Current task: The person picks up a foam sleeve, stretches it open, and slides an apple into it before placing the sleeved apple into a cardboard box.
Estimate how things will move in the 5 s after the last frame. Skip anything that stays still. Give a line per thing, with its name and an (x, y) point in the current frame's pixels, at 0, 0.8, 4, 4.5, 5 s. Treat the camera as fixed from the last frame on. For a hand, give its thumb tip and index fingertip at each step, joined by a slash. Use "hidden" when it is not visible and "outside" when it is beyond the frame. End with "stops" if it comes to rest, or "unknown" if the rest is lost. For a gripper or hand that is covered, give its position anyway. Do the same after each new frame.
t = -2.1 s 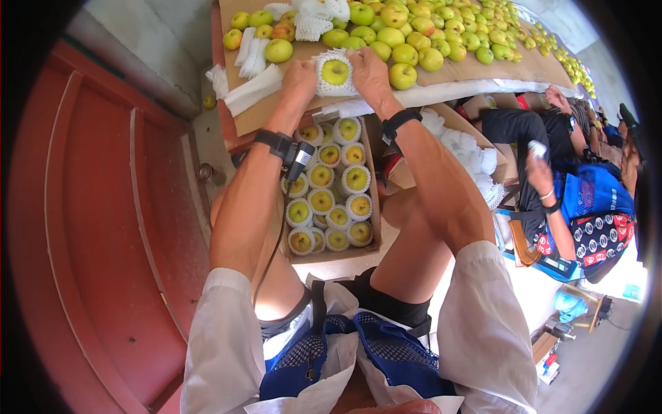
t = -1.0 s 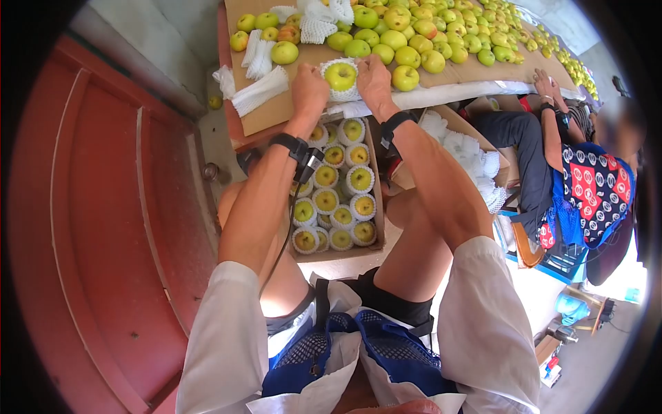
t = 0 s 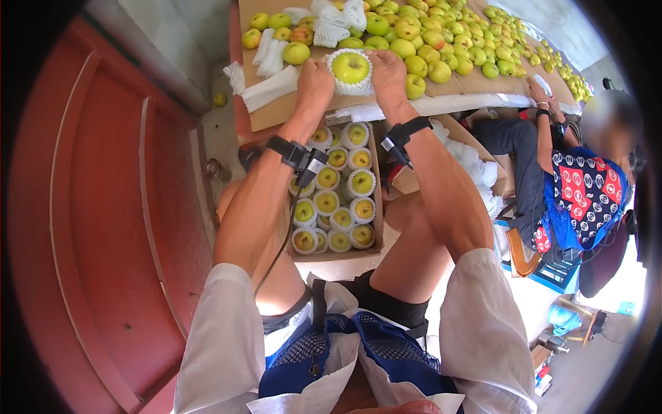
yellow-green apple: (350, 68) (343, 62) hidden hidden (326, 242)
white foam net sleeve: (352, 88) (343, 86) hidden hidden (320, 251)

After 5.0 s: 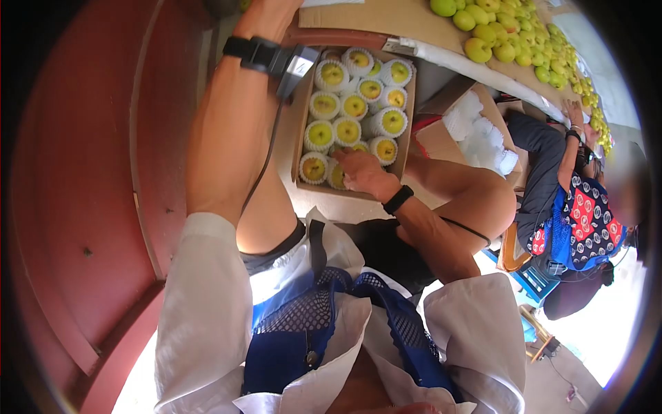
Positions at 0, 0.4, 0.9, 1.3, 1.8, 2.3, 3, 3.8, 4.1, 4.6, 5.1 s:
white foam net sleeve: (332, 182) (347, 187) stops
right hand: (348, 175)/(336, 154) (372, 90)/(369, 72) (388, 54)/(387, 48) (393, 17)/(393, 15) outside (426, 1)/outside outside outside outside outside outside

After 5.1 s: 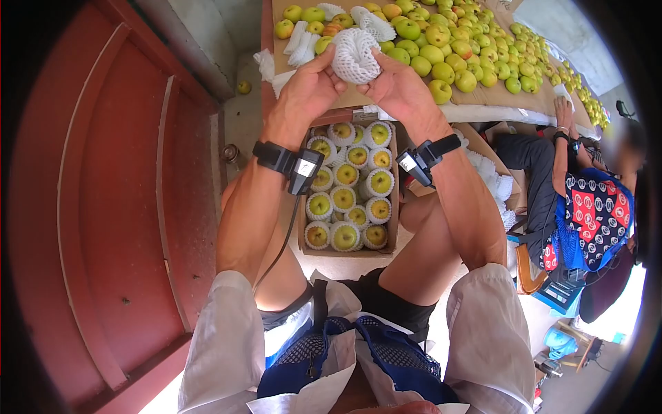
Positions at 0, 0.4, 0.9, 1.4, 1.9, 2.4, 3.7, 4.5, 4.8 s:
white foam net sleeve: (355, 56) (356, 60) (366, 60) (362, 71) (355, 73) (356, 71) (333, 59) (364, 65) (371, 74)
left hand: (329, 47)/(339, 45) (337, 50)/(350, 49) (347, 54)/(345, 57) (347, 73)/(339, 59) (340, 75)/(334, 60) (342, 75)/(333, 60) (324, 54)/(329, 37) (331, 42)/(348, 39) (345, 41)/(372, 51)
right hand: (377, 52)/(361, 47) (375, 55)/(361, 50) (380, 54)/(374, 57) (369, 62)/(369, 63) (365, 63)/(359, 62) (376, 58)/(369, 59) (333, 87)/(344, 61) (392, 54)/(372, 51) (394, 56)/(373, 54)

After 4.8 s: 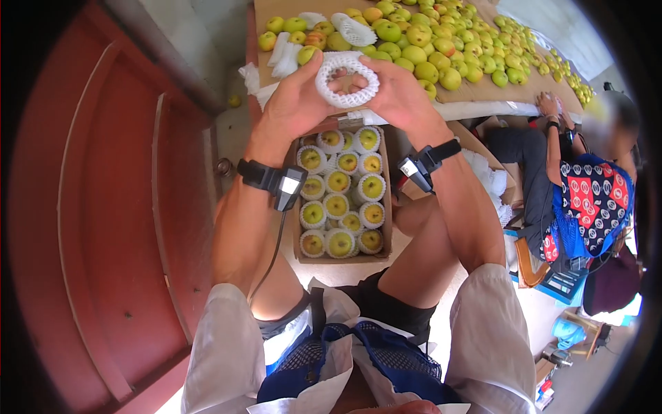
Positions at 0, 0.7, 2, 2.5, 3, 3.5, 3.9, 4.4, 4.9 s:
white foam net sleeve: (346, 80) (330, 62) (310, 50) (310, 52) (317, 51) (354, 67) (367, 71) (368, 76) (372, 87)
yellow-green apple: (426, 72) (426, 72) (369, 86) (366, 92) (366, 93) (365, 89) (365, 89) (365, 89) (372, 89)
left hand: (319, 50)/(348, 57) (302, 48)/(316, 43) (282, 36)/(300, 23) (283, 38)/(301, 27) (291, 44)/(299, 37) (325, 56)/(342, 50) (337, 54)/(351, 46) (348, 59)/(362, 59) (358, 73)/(360, 81)
right hand: (370, 59)/(350, 60) (432, 79)/(442, 81) (364, 94)/(377, 75) (361, 108)/(374, 77) (369, 95)/(383, 76) (391, 53)/(365, 54) (395, 53)/(377, 54) (388, 62)/(379, 68) (385, 73)/(383, 79)

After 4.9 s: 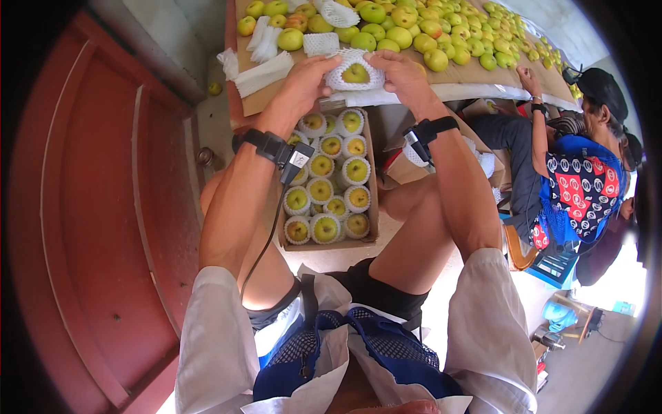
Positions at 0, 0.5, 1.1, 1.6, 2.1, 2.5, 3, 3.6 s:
white foam net sleeve: (355, 70) (352, 90) (352, 85) (348, 80) stops
yellow-green apple: (355, 73) (350, 75) (346, 61) (338, 55) (341, 53) (339, 52) (348, 54) (344, 57)
left hand: (340, 57)/(342, 64) (333, 60)/(323, 65) (320, 48)/(325, 57) (308, 44)/(315, 53) (309, 34)/(319, 46) (321, 36)/(331, 45) (332, 40)/(336, 45) (330, 47)/(335, 48)
right hand: (369, 56)/(367, 62) (359, 55)/(364, 61) (360, 38)/(359, 47) (352, 32)/(348, 38) (353, 30)/(348, 36) (355, 28)/(350, 34) (370, 31)/(362, 35) (371, 33)/(358, 45)

